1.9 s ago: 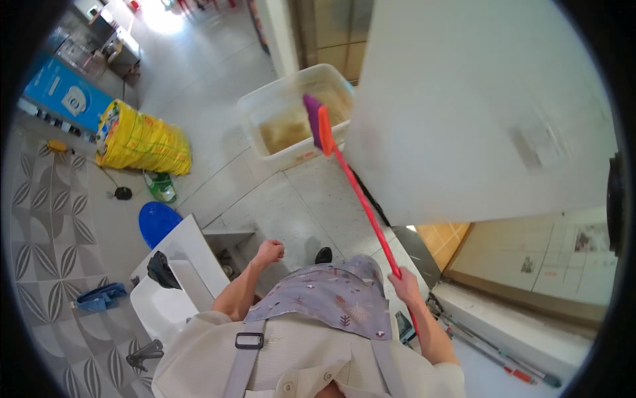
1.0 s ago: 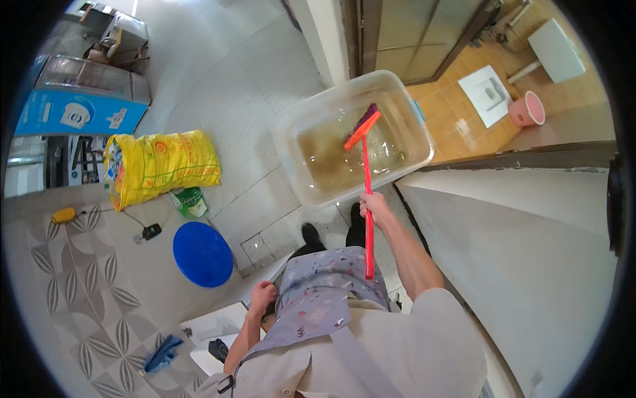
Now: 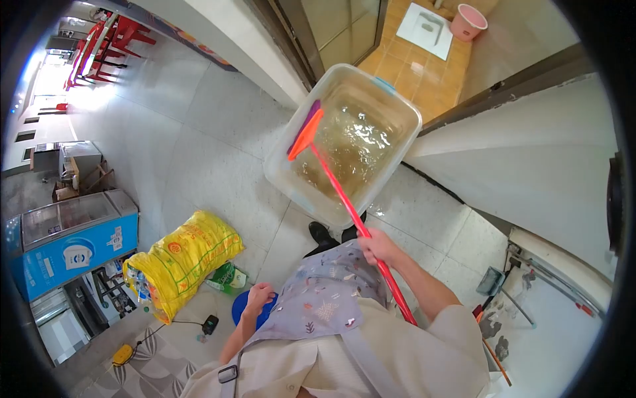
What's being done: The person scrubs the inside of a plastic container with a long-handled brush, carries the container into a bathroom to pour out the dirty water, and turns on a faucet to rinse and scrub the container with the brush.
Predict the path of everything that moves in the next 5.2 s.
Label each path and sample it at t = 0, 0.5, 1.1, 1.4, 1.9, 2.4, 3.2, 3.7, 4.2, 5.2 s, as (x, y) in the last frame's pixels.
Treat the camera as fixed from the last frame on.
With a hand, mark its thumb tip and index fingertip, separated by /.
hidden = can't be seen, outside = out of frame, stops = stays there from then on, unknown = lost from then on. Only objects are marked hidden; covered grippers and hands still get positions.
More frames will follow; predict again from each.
red long-handled brush with purple bristles: (344, 198) (336, 189) (334, 179) (338, 169) (336, 168) (357, 174) (359, 143) (359, 141) (363, 143) (373, 144)
left hand: (271, 287)/(273, 286) (253, 255)/(255, 257) (285, 227)/(286, 226) (282, 226)/(282, 226) (270, 228)/(270, 231) (262, 228)/(263, 230) (251, 241)/(254, 241) (247, 237)/(250, 237) (258, 226)/(260, 226) (262, 229)/(264, 229)
right hand: (359, 234)/(363, 236) (348, 235)/(348, 233) (341, 223)/(343, 215) (337, 196)/(340, 191) (332, 192)/(336, 186) (351, 197)/(352, 199) (363, 163)/(366, 161) (366, 164)/(368, 161) (370, 166)/(374, 162) (382, 165)/(384, 158)

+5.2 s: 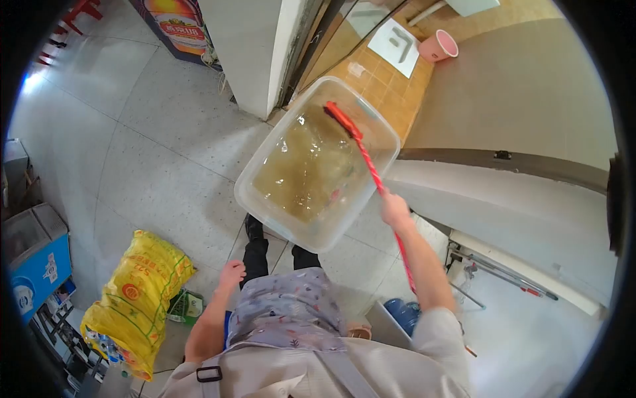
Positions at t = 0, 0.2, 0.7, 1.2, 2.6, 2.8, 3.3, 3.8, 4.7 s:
red long-handled brush with purple bristles: (376, 177) (389, 185) (389, 187) (346, 188) (341, 213) (336, 209) (366, 217) (348, 186) (357, 184)
left hand: (244, 266)/(245, 264) (238, 266)/(238, 265) (247, 266)/(247, 265) (239, 279)/(240, 278) (303, 271)/(302, 270) (320, 269)/(318, 270) (367, 287)/(363, 291) (345, 247)/(341, 249) (362, 249)/(357, 243)
right hand: (386, 201)/(386, 193) (399, 213)/(399, 200) (399, 214)/(399, 202) (348, 205)/(349, 199) (344, 244)/(339, 231) (337, 234)/(334, 224) (352, 214)/(350, 215) (331, 180)/(333, 190) (342, 180)/(345, 189)

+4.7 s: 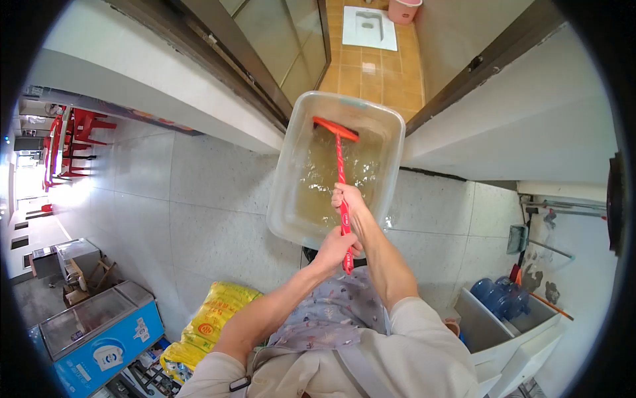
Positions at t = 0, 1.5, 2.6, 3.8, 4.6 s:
red long-handled brush with purple bristles: (342, 181) (342, 229) (332, 227) (328, 234) (371, 176)
left hand: (358, 243)/(357, 238) (348, 247)/(351, 239) (336, 245)/(332, 244) (336, 256)/(333, 254) (372, 196)/(371, 192)
right hand: (336, 182)/(341, 190) (376, 280)/(369, 269) (363, 278)/(357, 262) (367, 290)/(360, 274) (385, 236)/(387, 215)

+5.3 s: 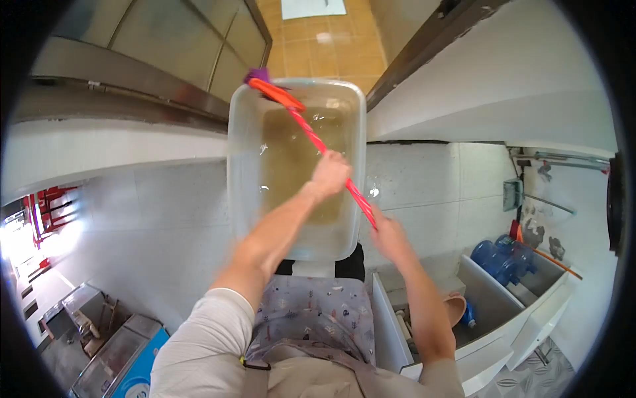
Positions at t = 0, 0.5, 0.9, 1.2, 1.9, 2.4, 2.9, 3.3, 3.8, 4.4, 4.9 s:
red long-handled brush with purple bristles: (327, 156) (305, 156) (335, 228) (329, 259) (209, 276) (246, 222) (232, 228) (222, 249) (231, 263) (231, 237) (236, 254)
left hand: (342, 178)/(342, 177) (323, 176)/(321, 174) (335, 228)/(336, 226) (331, 262)/(334, 252) (143, 320)/(158, 329) (180, 262)/(185, 270) (163, 258)/(170, 271) (142, 272)/(149, 287) (159, 280)/(165, 294) (156, 268)/(161, 284) (167, 272)/(172, 286)
right hand: (376, 223)/(373, 201) (355, 218)/(352, 200) (349, 270)/(352, 254) (337, 295)/(338, 290) (239, 248)/(238, 253) (278, 186)/(279, 189) (275, 195)/(277, 196) (257, 226)/(258, 227) (265, 237)/(266, 239) (266, 213)/(263, 217) (277, 231)/(278, 232)

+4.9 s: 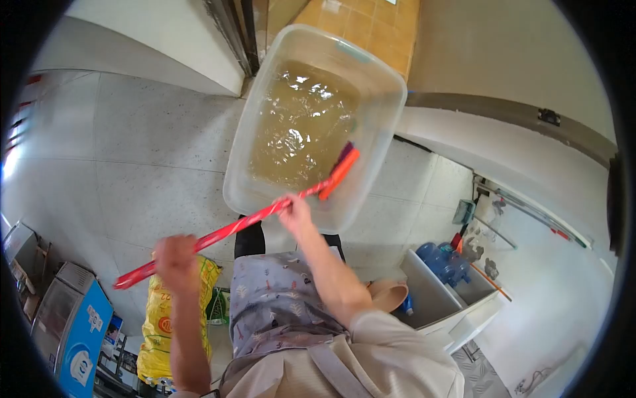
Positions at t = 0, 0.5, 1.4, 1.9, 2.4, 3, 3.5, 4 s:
red long-handled brush with purple bristles: (253, 219) (268, 190) (282, 162) (268, 159) (280, 162) (301, 164) (288, 200) (276, 233)
left hand: (166, 242)/(171, 263) (159, 225)/(167, 247) (205, 193)/(211, 210) (197, 260)/(209, 265) (215, 280)/(227, 277) (252, 239)/(258, 236) (251, 267)/(255, 268) (200, 288)/(205, 297)
right hand: (286, 195)/(288, 196) (290, 169)/(289, 173) (312, 132)/(310, 135) (278, 132)/(289, 133) (281, 145)/(293, 142) (314, 127)/(316, 132) (293, 176)/(291, 181) (296, 204)/(296, 207)

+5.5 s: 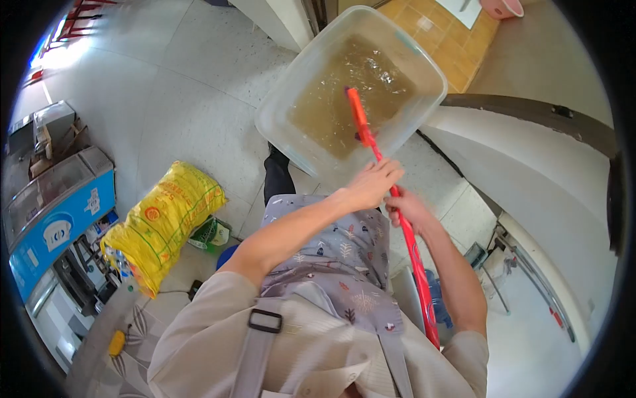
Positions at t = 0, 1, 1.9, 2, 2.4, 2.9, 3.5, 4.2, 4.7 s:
red long-handled brush with purple bristles: (396, 197) (391, 191) (348, 173) (346, 179) (345, 172) (352, 167) (347, 185) (366, 170) (367, 190)
left hand: (382, 186)/(399, 172) (410, 207)/(406, 206) (347, 178)/(344, 175) (345, 186)/(342, 183) (349, 182)/(345, 178) (352, 178)/(348, 176) (352, 196)/(348, 192) (362, 176)/(361, 174) (359, 197)/(357, 192)
right hand: (387, 199)/(385, 196) (480, 246)/(482, 232) (393, 223)/(394, 217) (391, 234)/(392, 227) (391, 234)/(391, 222) (389, 240)/(393, 224) (404, 255)/(404, 238) (402, 242)/(403, 228) (414, 254)/(411, 258)

